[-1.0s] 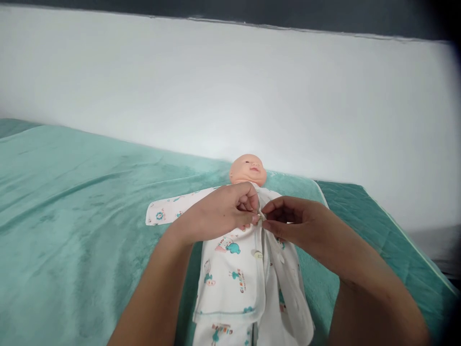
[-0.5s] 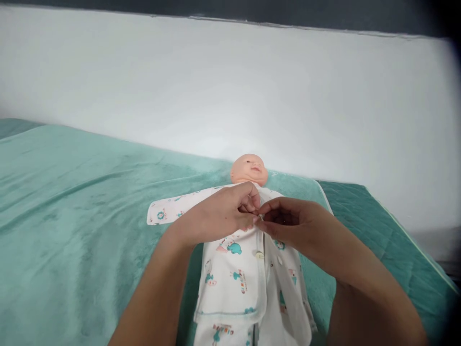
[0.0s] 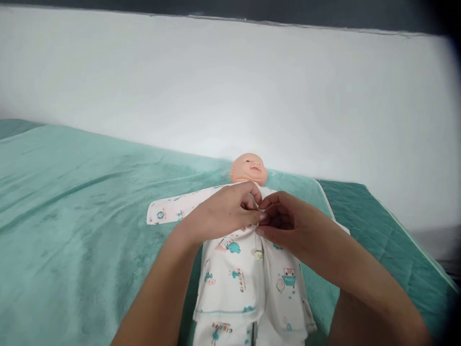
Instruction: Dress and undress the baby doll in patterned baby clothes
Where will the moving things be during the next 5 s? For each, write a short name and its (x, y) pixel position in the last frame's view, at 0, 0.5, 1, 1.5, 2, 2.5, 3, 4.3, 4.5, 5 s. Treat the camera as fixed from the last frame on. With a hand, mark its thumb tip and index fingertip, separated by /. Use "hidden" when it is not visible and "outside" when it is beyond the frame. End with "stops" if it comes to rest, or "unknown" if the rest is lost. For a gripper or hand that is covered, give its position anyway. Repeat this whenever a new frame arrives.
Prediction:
left hand: (265, 215)/(259, 211) (257, 217)/(258, 212) (261, 214)/(259, 212) (251, 216)/(258, 217) (247, 218)/(257, 215) (250, 216)/(254, 216) (253, 221)/(250, 230) (267, 272)/(264, 274) (270, 277)/(264, 275) (270, 275)/(260, 267)
right hand: (262, 224)/(258, 216) (269, 219)/(269, 224) (266, 222)/(264, 225) (264, 223)/(263, 226) (263, 221)/(267, 225) (262, 220)/(264, 225) (267, 221)/(266, 223) (277, 272)/(280, 271) (276, 275)/(276, 267) (273, 279)/(269, 262)

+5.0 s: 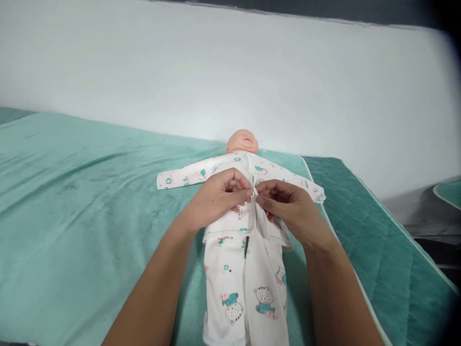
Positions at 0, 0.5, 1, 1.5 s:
left hand: (255, 192)/(248, 192) (257, 195)/(249, 192) (245, 194)/(248, 194) (199, 180)/(209, 168)
right hand: (257, 197)/(255, 193) (248, 204)/(250, 198) (282, 178)/(280, 184) (257, 196)/(255, 174)

